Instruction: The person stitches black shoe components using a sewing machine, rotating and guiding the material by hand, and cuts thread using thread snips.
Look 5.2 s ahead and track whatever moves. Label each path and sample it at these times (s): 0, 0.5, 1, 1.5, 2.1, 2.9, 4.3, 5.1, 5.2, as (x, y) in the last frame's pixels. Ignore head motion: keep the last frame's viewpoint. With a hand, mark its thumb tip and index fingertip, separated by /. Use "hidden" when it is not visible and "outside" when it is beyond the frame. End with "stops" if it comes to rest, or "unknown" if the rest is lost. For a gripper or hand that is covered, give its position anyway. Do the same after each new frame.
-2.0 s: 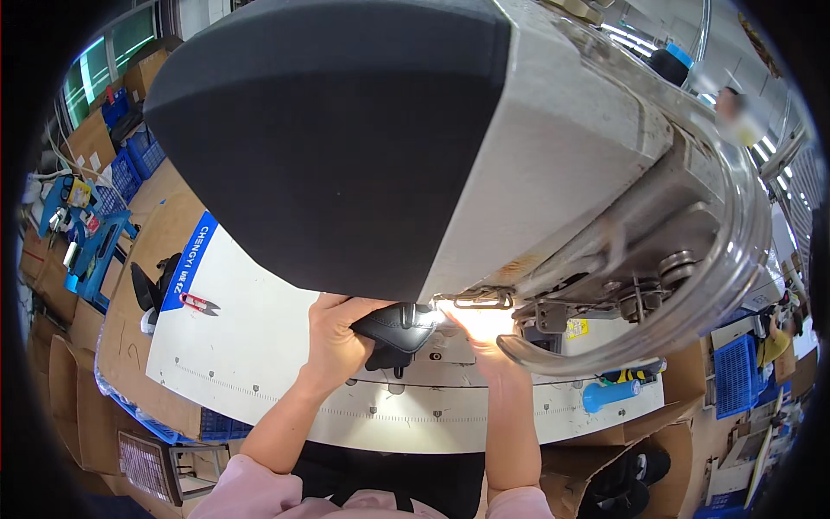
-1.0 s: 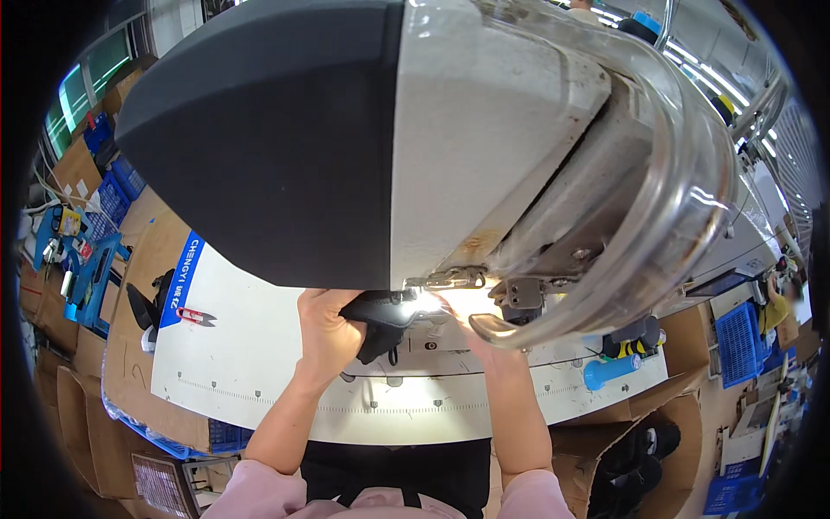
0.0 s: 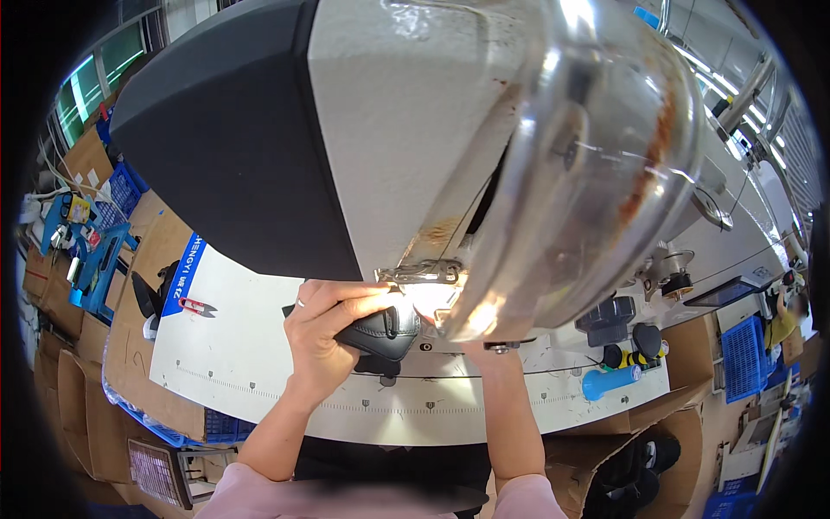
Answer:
black shoe upper: (380, 331) (374, 322) (377, 322) (378, 316) (383, 311) (261, 303) (373, 390) stops
left hand: (371, 319)/(385, 298) (370, 308)/(383, 288) (365, 316)/(384, 290) (359, 309)/(375, 284) (356, 306)/(370, 272) (203, 264)/(208, 246) (386, 310)/(378, 283) stops
right hand: (513, 283)/(481, 278) (461, 307)/(452, 301) (457, 296)/(442, 280) (447, 298)/(448, 283) (442, 288)/(445, 274) (323, 353)/(307, 334) (415, 347)/(411, 338) (414, 347)/(414, 330) (414, 348)/(414, 329)

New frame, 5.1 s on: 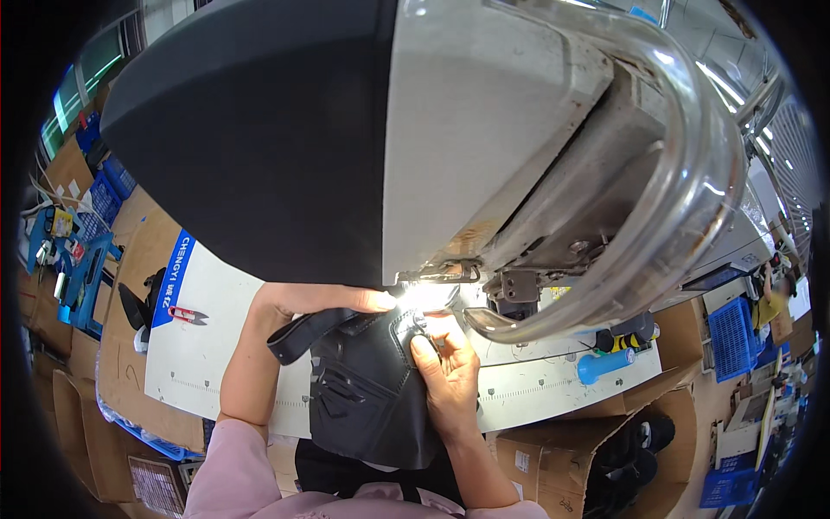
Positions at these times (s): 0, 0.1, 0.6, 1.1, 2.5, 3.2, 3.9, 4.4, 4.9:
black shoe upper: (371, 383) (373, 385) (368, 377) (378, 364) (417, 402) (416, 417) (412, 425) (457, 419) hidden
red thread snips: (187, 315) (187, 315) (187, 315) (187, 315) (307, 447) (272, 375) (327, 389) (423, 436) (201, 309)
left hand: (387, 306)/(379, 282) (389, 307)/(381, 278) (379, 286)/(378, 266) (386, 270)/(388, 254) (312, 455)/(293, 445) (285, 382)/(271, 367) (329, 406)/(321, 385) (407, 443)/(402, 431) (203, 315)/(182, 296)
right hand: (416, 344)/(415, 327) (416, 345)/(415, 325) (416, 335)/(415, 331) (428, 322)/(428, 316) (386, 464)/(376, 454) (409, 489)/(406, 487) (435, 463)/(452, 443) (511, 448)/(543, 430) (733, 461)/(746, 456)

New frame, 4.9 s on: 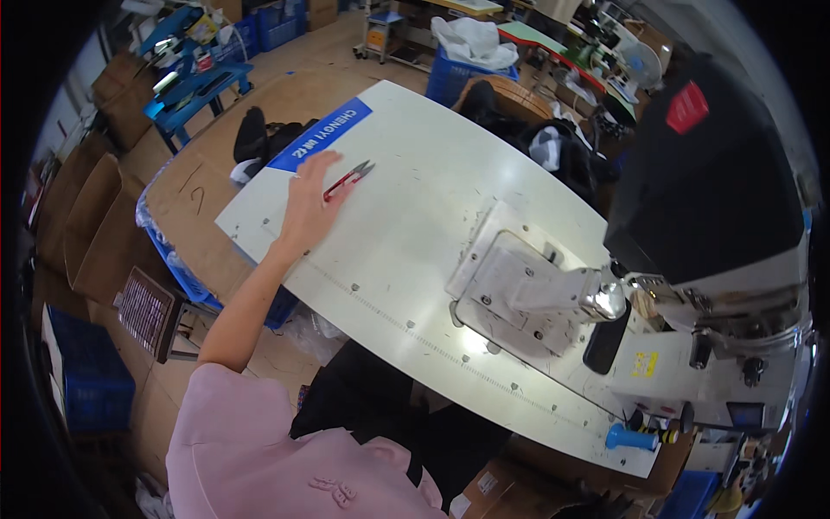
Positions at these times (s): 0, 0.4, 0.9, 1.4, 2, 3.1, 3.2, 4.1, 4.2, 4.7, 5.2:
black shoe upper: (263, 143) (263, 143) (233, 115) (449, 282) (476, 289) (486, 356) (493, 349) (493, 348) (491, 352) (484, 343) (496, 343)
red thread snips: (348, 180) (342, 163) stops
left hand: (348, 187)/(338, 157) (251, 147)/(240, 159) (244, 167)/(218, 133) (420, 230)/(444, 185) (552, 256)/(558, 204) (577, 266)/(577, 261) (580, 263)/(581, 260) (584, 262)/(587, 261) (581, 267)/(580, 266) (557, 257)/(564, 250) (540, 258)/(547, 258)

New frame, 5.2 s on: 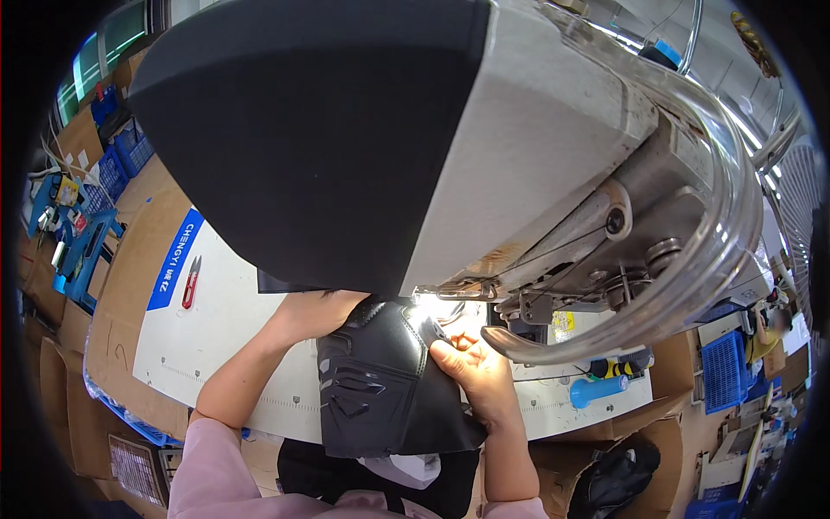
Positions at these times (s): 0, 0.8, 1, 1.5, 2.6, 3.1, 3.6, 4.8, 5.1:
black shoe upper: (389, 379) (398, 378) (385, 376) (370, 364) (353, 352) (351, 347) (389, 361) (368, 351) (352, 351)
left hand: (367, 290)/(378, 284) (370, 294)/(384, 283) (368, 286)/(379, 274) (290, 431)/(291, 375) (341, 344)/(296, 272) (347, 345)/(306, 276) (415, 404)/(362, 380) (356, 334)/(327, 298) (338, 301)/(328, 253)
right hand: (432, 353)/(434, 332) (449, 347)/(456, 328) (427, 349)/(437, 328) (418, 339)/(431, 341) (399, 354)/(426, 327) (409, 350)/(430, 323) (453, 348)/(460, 338) (416, 336)/(439, 311) (398, 334)/(428, 313)

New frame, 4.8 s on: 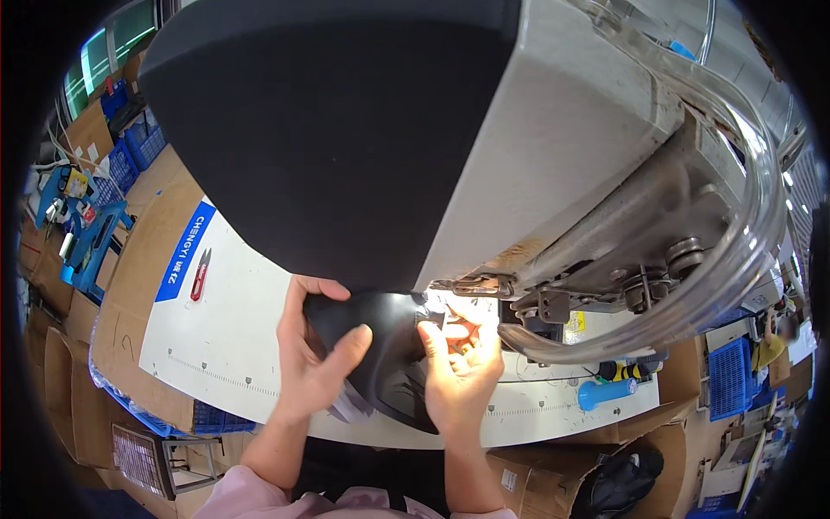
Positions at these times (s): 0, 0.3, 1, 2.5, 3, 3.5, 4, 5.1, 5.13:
black shoe upper: (376, 348) (360, 347) (354, 340) (382, 372) (392, 368) (384, 372) (371, 360) (396, 370) (395, 371)
left hand: (364, 329)/(336, 293) (346, 296)/(338, 248) (383, 283)/(376, 257) (411, 320)/(385, 300) (400, 311)/(378, 288) (400, 294)/(383, 290) (352, 275)/(339, 284) (433, 333)/(394, 292) (433, 331)/(394, 290)
right hand: (425, 334)/(448, 309) (407, 331)/(438, 310) (402, 339)/(439, 314) (426, 349)/(459, 351) (426, 350)/(440, 336) (419, 338)/(451, 352) (398, 347)/(392, 338) (416, 378)/(413, 382) (416, 378)/(412, 382)

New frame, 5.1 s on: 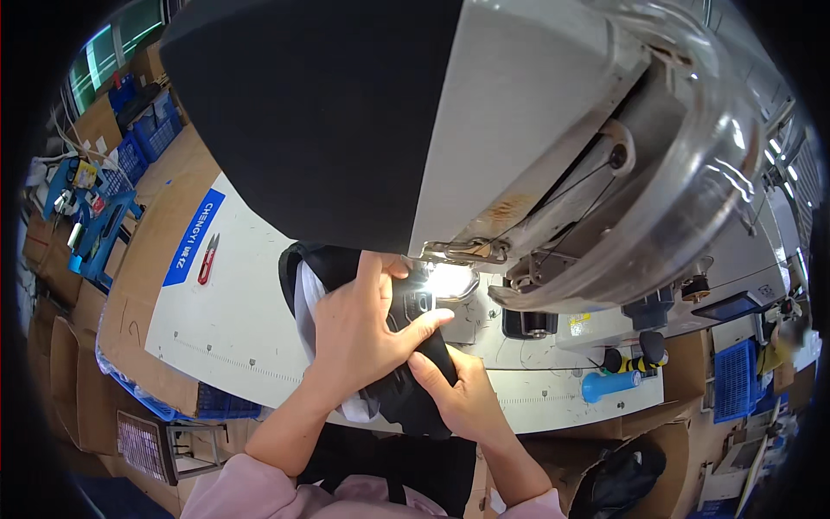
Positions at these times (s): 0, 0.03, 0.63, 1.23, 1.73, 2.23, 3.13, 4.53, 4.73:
black shoe upper: (396, 350) (395, 351) (407, 355) (404, 347) (398, 341) (386, 334) (395, 331) (329, 367) (371, 344)
left hand: (433, 313)/(395, 270) (434, 312)/(396, 269) (413, 303)/(391, 286) (402, 286)/(389, 254) (398, 272)/(400, 252) (389, 252)/(398, 244) (385, 245)/(392, 244) (316, 317)/(323, 318) (357, 281)/(357, 282)
right hand: (415, 359)/(413, 364) (415, 358)/(412, 364) (434, 356)/(427, 368) (432, 342)/(418, 349) (424, 332)/(411, 331) (409, 322)/(405, 343) (423, 322)/(409, 324) (352, 376)/(380, 367) (412, 325)/(422, 326)

